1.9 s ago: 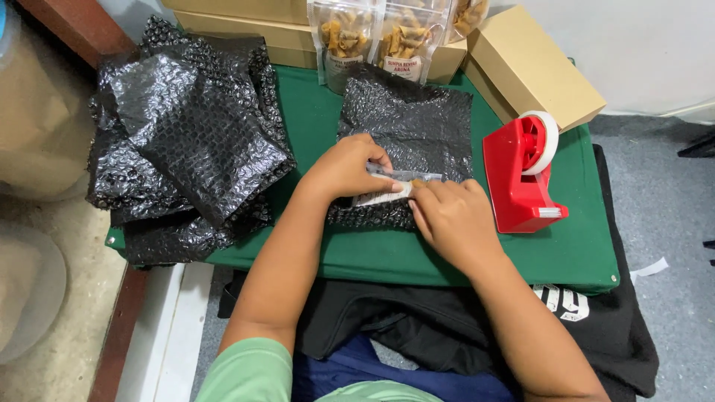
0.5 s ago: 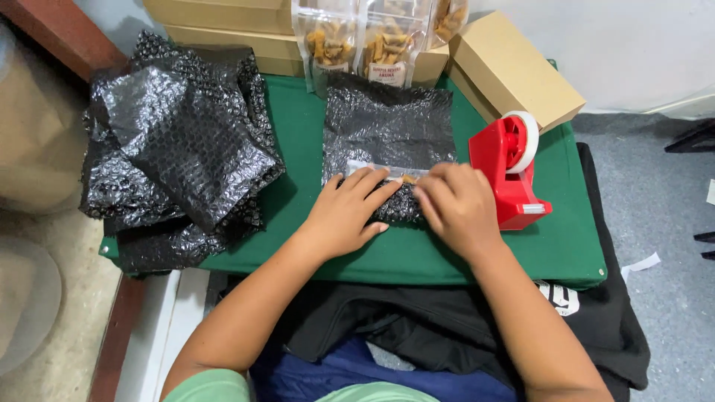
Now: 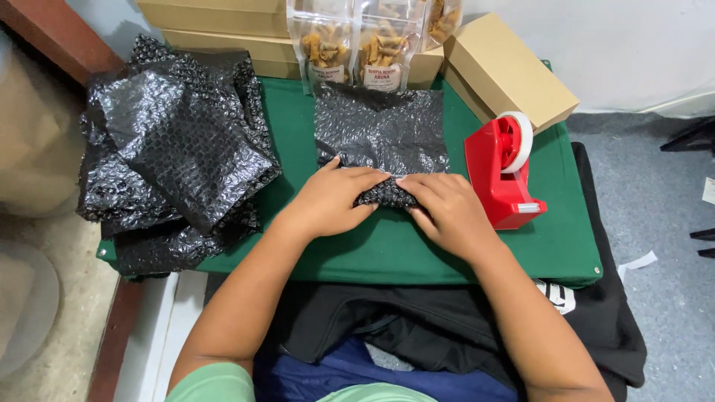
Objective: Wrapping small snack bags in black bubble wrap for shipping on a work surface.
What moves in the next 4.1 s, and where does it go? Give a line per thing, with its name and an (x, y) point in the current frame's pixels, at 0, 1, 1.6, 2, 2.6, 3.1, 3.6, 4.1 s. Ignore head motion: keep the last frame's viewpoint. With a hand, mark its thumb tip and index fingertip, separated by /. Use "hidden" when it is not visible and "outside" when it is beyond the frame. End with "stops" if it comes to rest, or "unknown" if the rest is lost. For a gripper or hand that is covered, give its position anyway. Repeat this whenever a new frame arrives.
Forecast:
black bubble wrap sheet: (381, 151) (366, 146) (377, 161) (378, 169) (375, 173) (372, 174) (371, 167) (372, 174)
left hand: (376, 205)/(385, 178) (355, 144)/(314, 115) (361, 164)/(330, 150) (356, 195)/(306, 129) (366, 207)/(351, 136) (397, 217)/(384, 161) (394, 208)/(382, 155) (387, 209)/(369, 149)
right hand: (409, 204)/(402, 184) (398, 144)/(389, 137) (414, 161)/(407, 154) (396, 176)/(395, 162) (384, 177)/(387, 164) (386, 145)/(395, 139) (392, 142)/(397, 136) (407, 163)/(404, 158)

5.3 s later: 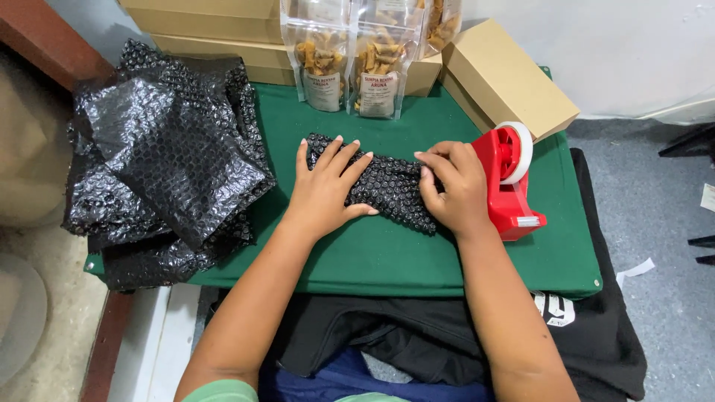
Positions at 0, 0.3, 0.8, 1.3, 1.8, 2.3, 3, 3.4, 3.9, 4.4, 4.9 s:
black bubble wrap sheet: (375, 184) (374, 179) (372, 173) (371, 171) (370, 165) (371, 169) (369, 162) (372, 160) (373, 163) (373, 167) (369, 172)
left hand: (373, 209)/(369, 156) (381, 219)/(371, 153) (359, 164)/(362, 151) (367, 153)/(365, 153) (367, 149)/(366, 153) (369, 157)/(369, 157) (388, 166)/(381, 150) (391, 168)/(386, 152) (391, 168)/(383, 150) (393, 188)/(375, 157) (379, 200)/(364, 136)
right hand: (426, 166)/(415, 157) (405, 175)/(406, 172) (375, 199)/(374, 163) (370, 198)/(374, 162) (375, 188)/(380, 162) (390, 153)/(389, 142) (396, 127)/(391, 125) (399, 126)/(394, 123) (399, 140)/(396, 136) (397, 160)/(396, 159) (394, 163)/(387, 163)

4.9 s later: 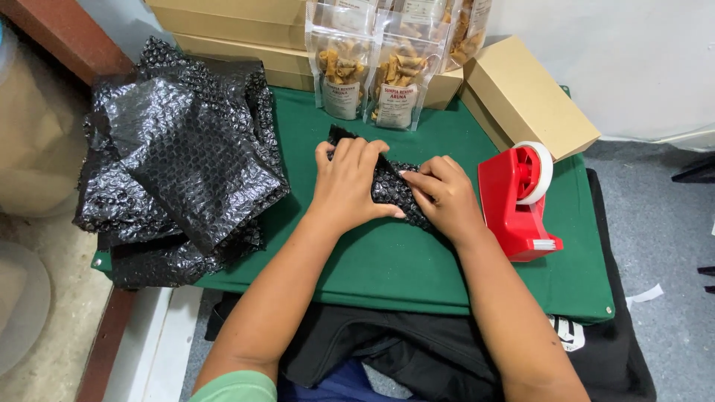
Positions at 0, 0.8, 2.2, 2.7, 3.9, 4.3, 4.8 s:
left hand: (394, 215)/(385, 150) (378, 216)/(381, 171) (384, 190)/(383, 177) (389, 170)/(384, 172) (392, 197)/(386, 182) (390, 197)/(376, 177) (389, 201)/(380, 182)
right hand: (412, 178)/(405, 178) (406, 199)/(410, 176) (405, 203)/(399, 191) (407, 202)/(398, 187) (414, 194)/(410, 187) stops

